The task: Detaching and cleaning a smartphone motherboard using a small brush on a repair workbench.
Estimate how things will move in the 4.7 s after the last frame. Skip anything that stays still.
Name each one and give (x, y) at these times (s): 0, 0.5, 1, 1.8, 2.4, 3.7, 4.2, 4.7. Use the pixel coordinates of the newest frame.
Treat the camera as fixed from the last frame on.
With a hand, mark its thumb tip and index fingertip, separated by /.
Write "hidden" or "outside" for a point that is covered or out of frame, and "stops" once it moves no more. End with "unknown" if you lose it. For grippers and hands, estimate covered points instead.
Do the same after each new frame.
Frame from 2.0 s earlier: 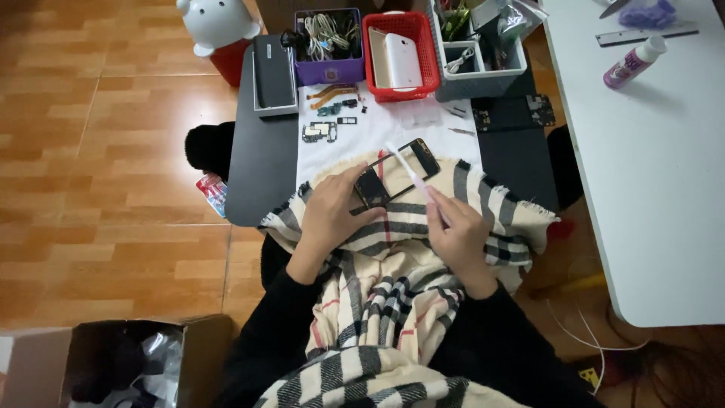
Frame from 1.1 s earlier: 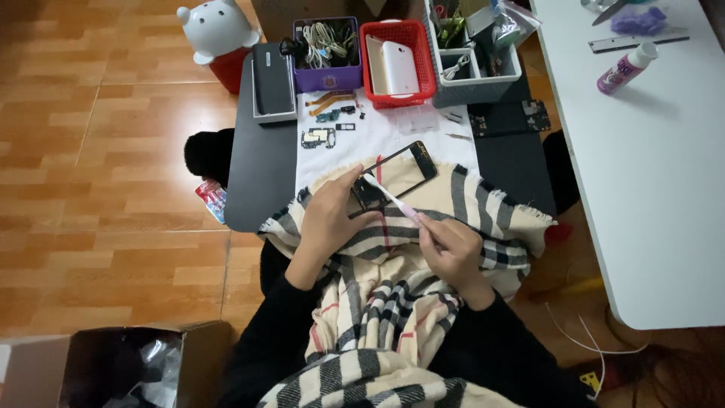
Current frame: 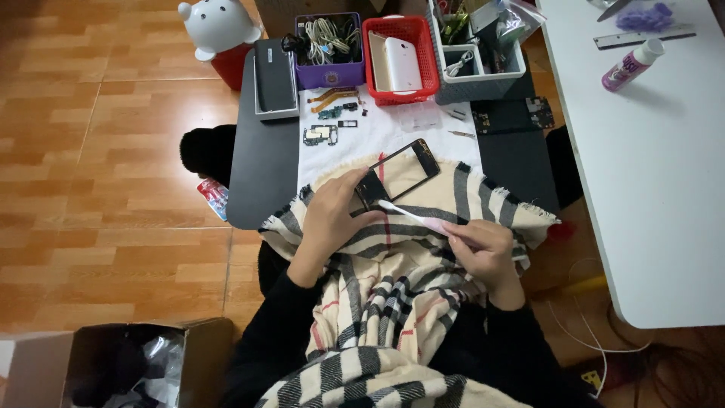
pink and white toothbrush: (431, 223) (446, 221) (453, 220) (441, 218) (446, 211) (471, 197) (473, 186) (463, 175)
right hand: (451, 230)/(442, 225) (465, 228)/(457, 220) (474, 224)/(468, 219) (461, 228)/(455, 221) (464, 221)/(458, 216) (485, 208)/(482, 200) (482, 199)/(479, 190) (475, 186)/(471, 176)

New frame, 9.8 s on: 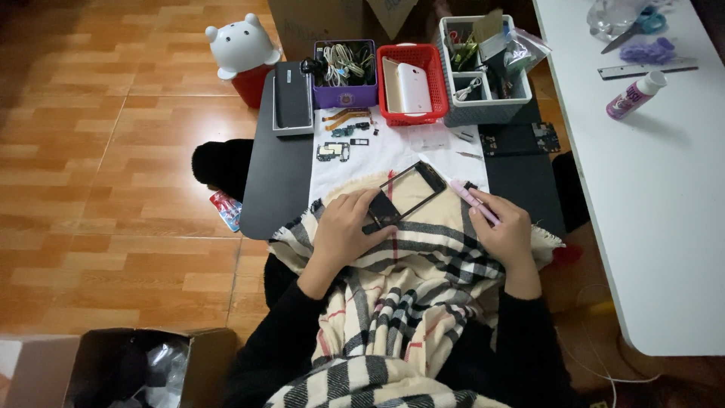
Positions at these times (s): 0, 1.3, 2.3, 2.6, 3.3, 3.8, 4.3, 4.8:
pink and white toothbrush: (461, 192) (465, 189) (417, 217) (428, 207) (416, 225) (434, 236) (416, 218) (423, 226)
right hand: (472, 207)/(469, 191) (476, 205)/(471, 189) (435, 233)/(425, 216) (444, 227)/(434, 213) (433, 236)/(421, 222) (458, 242)/(447, 232) (438, 231)/(429, 218) (445, 236)/(436, 226)

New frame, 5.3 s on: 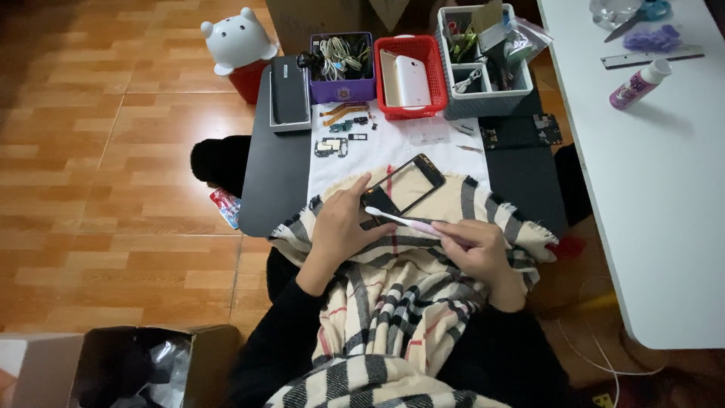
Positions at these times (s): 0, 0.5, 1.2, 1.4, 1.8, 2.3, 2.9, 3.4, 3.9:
pink and white toothbrush: (418, 226) (433, 232) (431, 233) (416, 228) (427, 235) (413, 218) (411, 208) (419, 200) (439, 182)
right hand: (441, 233)/(432, 224) (455, 241)/(448, 231) (453, 240)/(446, 231) (436, 241)/(429, 232) (450, 245)/(443, 237) (437, 230)/(429, 220) (431, 214)/(422, 204) (439, 204)/(432, 195) (450, 195)/(447, 185)

